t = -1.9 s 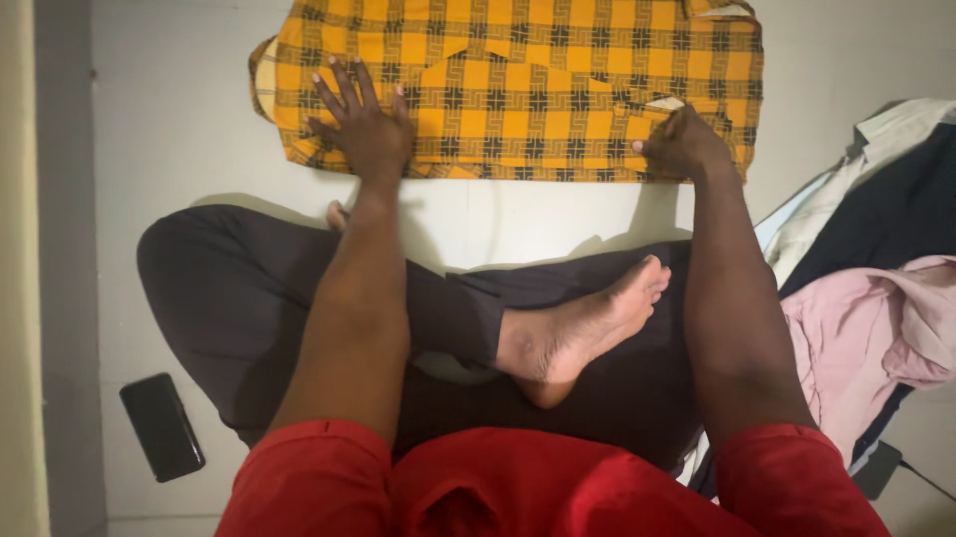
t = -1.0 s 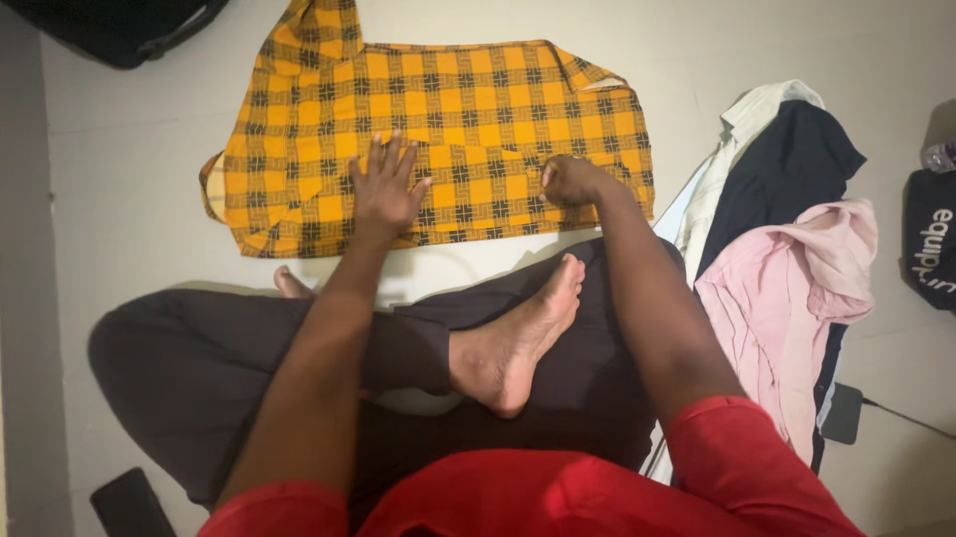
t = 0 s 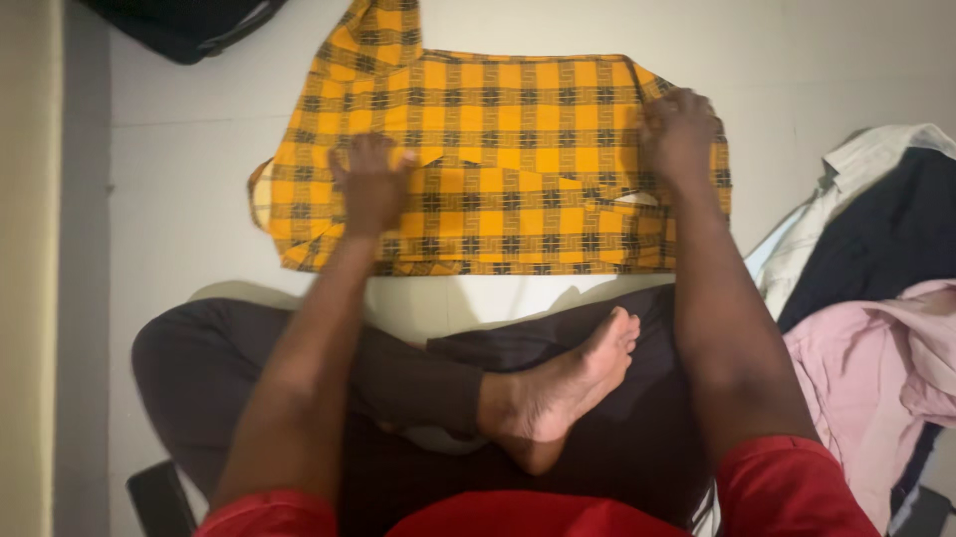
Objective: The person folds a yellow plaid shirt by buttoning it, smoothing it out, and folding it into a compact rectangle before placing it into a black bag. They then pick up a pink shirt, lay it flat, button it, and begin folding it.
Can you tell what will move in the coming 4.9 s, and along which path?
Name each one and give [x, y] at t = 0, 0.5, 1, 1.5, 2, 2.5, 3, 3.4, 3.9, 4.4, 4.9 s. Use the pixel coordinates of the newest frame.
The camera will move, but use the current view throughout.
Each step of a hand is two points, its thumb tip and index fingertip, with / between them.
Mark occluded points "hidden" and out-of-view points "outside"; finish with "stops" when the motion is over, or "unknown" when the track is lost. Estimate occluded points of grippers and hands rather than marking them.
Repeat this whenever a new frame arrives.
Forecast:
yellow plaid shirt: [493, 161] [493, 154] [494, 169] [493, 201] [492, 196] [489, 188] [490, 195] [501, 192] [494, 189] [485, 189] [486, 185]
left hand: [404, 157]/[384, 143] [342, 78]/[302, 72] [310, 84]/[294, 80] [301, 182]/[303, 177] [306, 152]/[289, 111] [298, 156]/[287, 120] [261, 139]/[239, 104] [316, 129]/[318, 110] [306, 134]/[283, 134] [299, 142]/[278, 105] [360, 136]/[336, 111]
right hand: [639, 125]/[646, 111] [664, 95]/[669, 85] [721, 119]/[719, 113] [702, 191]/[699, 182] [722, 174]/[727, 149] [701, 182]/[707, 163] [608, 176]/[611, 145] [583, 180]/[587, 139] [574, 182]/[575, 142] [572, 183]/[573, 140] [520, 177]/[522, 131]

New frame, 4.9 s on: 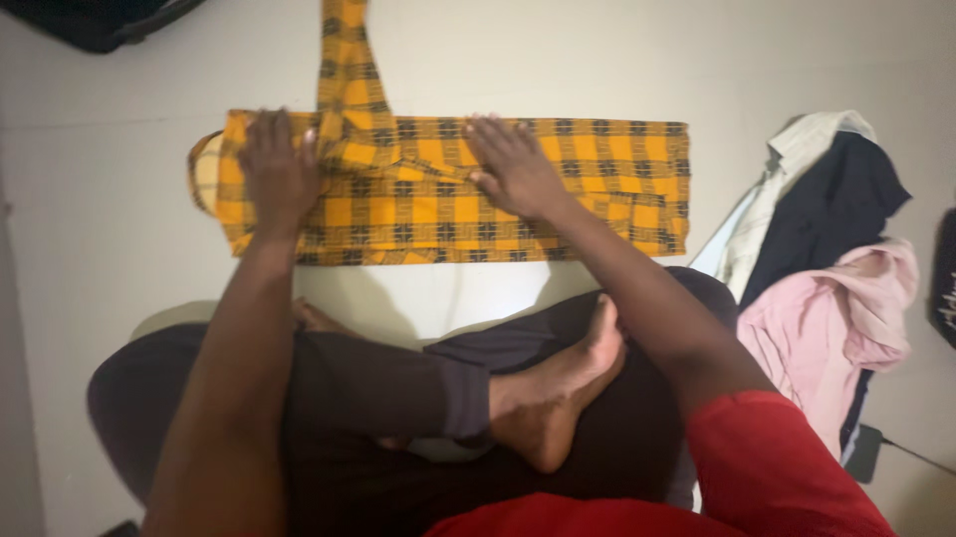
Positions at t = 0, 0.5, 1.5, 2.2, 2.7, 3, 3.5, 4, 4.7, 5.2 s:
yellow plaid shirt: [448, 188] [448, 188] [448, 188] [438, 186] [449, 192] [443, 204] [444, 210] [434, 186] [439, 208] [452, 192]
left hand: [307, 138]/[277, 110] [317, 146]/[272, 113] [336, 123]/[282, 90] [384, 11]/outside [355, 267]/[349, 243] [338, 232]/[319, 197] [324, 229]/[287, 172] [325, 222]/[284, 170] [300, 215]/[255, 156] [302, 185]/[292, 178]
right hand: [482, 174]/[481, 126] [627, 107]/[656, 73] [546, 190]/[553, 185] [510, 167]/[525, 170] [549, 211]/[535, 184] [546, 225]/[521, 211] [566, 246]/[543, 237] [570, 178]/[578, 164] [559, 301]/[540, 293] [662, 117]/[658, 115]

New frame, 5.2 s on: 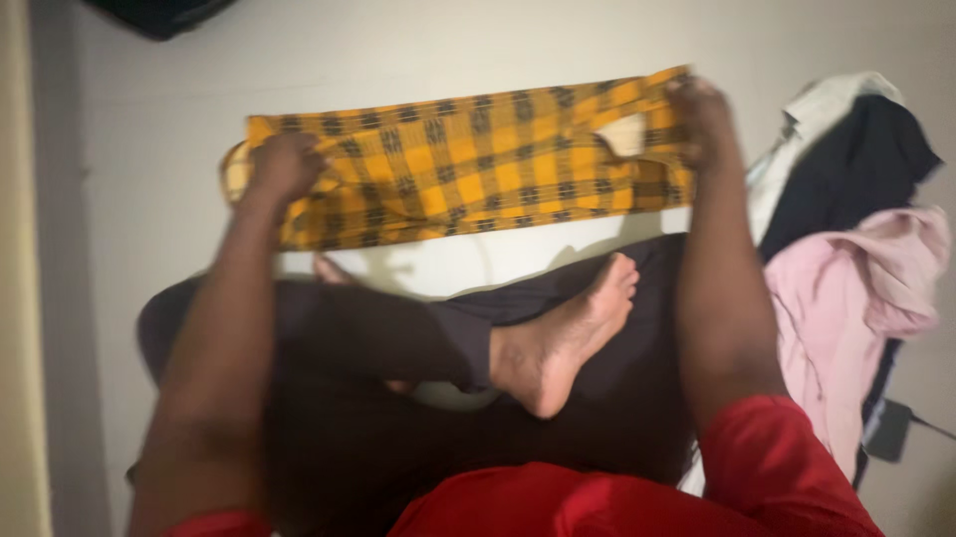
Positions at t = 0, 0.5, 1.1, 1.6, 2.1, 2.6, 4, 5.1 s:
left hand: [328, 160]/[319, 154] [330, 157]/[318, 157] [328, 149]/[309, 140] [314, 143]/[296, 147] [330, 127]/[315, 116] [347, 127]/[312, 89] [262, 122]/[255, 126] [325, 127]/[272, 97]
right hand: [672, 86]/[669, 85] [644, 138]/[652, 102] [653, 96]/[658, 104] [659, 98]/[666, 107] [618, 90]/[631, 76] [548, 130]/[560, 90] [662, 79]/[670, 86] [539, 119]/[551, 79]

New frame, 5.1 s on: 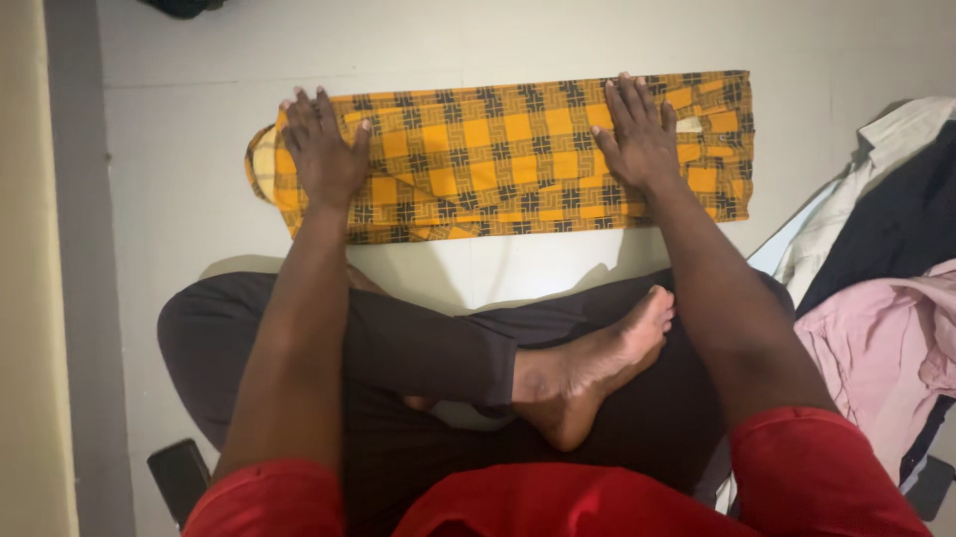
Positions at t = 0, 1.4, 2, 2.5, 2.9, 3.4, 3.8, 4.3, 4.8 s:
yellow plaid shirt: [508, 160] [508, 160] [508, 160] [508, 160] [508, 160] [511, 151] [510, 157] [438, 160] [437, 162]
left hand: [368, 122]/[316, 88] [507, 183]/[491, 129] [484, 173]/[462, 115] [516, 188]/[499, 132] [526, 205]/[517, 151] [525, 202]/[516, 150] [527, 186]/[512, 139] [487, 126]/[507, 133] [496, 145]/[519, 154]
right hand: [597, 127]/[615, 82] [631, 105]/[656, 61] [687, 88]/[729, 53] [801, 153]/[797, 153] [739, 147]/[762, 157] [720, 146]/[740, 132] [748, 123]/[752, 113] [564, 140]/[571, 122] [582, 129]/[590, 97]

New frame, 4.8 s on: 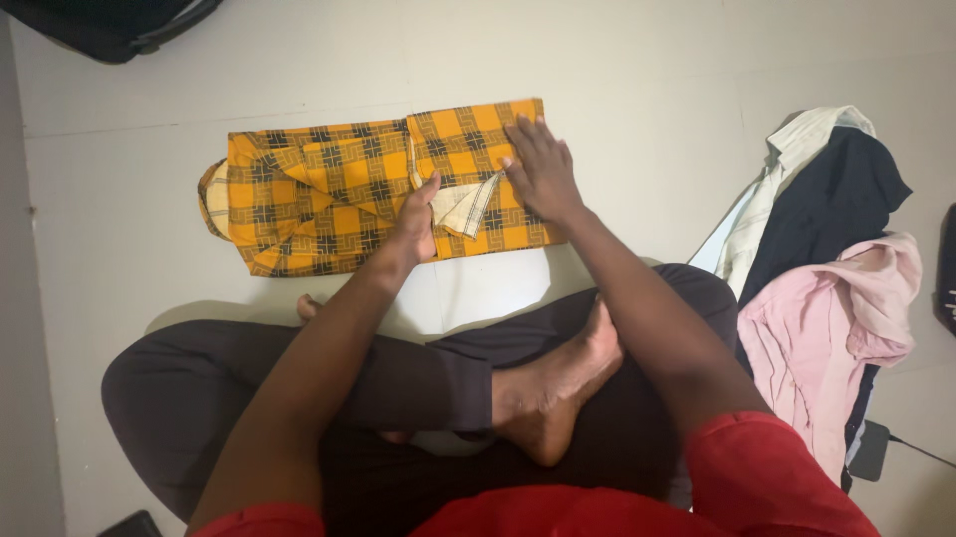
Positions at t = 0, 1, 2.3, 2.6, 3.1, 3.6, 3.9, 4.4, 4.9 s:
yellow plaid shirt: [381, 191] [395, 184] [398, 184] [396, 183] [396, 183] [396, 183] [396, 183] [396, 183] [414, 178]
left hand: [437, 172]/[460, 179] [441, 165]/[445, 175] [478, 195]/[467, 177] [474, 192]/[465, 174] [493, 192]/[480, 150] [547, 157]/[526, 113] [451, 140]/[412, 107] [478, 181]/[446, 138] [488, 176]/[453, 133]
right hand: [514, 152]/[519, 123] [498, 164]/[495, 190] [550, 117]/[556, 93] [526, 140]/[533, 108] [531, 129]/[532, 105] [515, 153]/[526, 113] [523, 145]/[526, 111] [511, 150]/[516, 114] [567, 125]/[571, 139]

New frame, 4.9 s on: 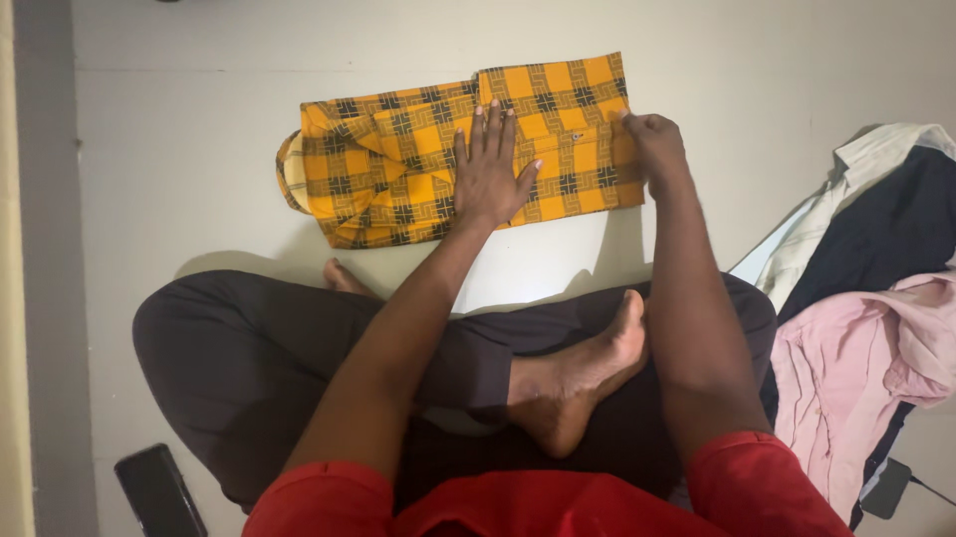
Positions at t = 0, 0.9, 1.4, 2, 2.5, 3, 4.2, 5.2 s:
yellow plaid shirt: [466, 154] [530, 173] [526, 174] [521, 168] [531, 143] [516, 170] [521, 201] [514, 194]
left hand: [539, 160]/[507, 112] [456, 138]/[482, 154] [474, 148]/[486, 138] [465, 155]/[449, 133] [398, 99]/[470, 95] [448, 119]/[420, 106] [464, 209]/[442, 190] [487, 169]/[453, 126]
right hand: [627, 116]/[627, 132] [539, 148]/[555, 113] [594, 135]/[592, 139] [571, 150]/[578, 142] [545, 235]/[510, 211] [575, 161]/[580, 153] [583, 214]/[601, 216] [534, 171]/[554, 125]

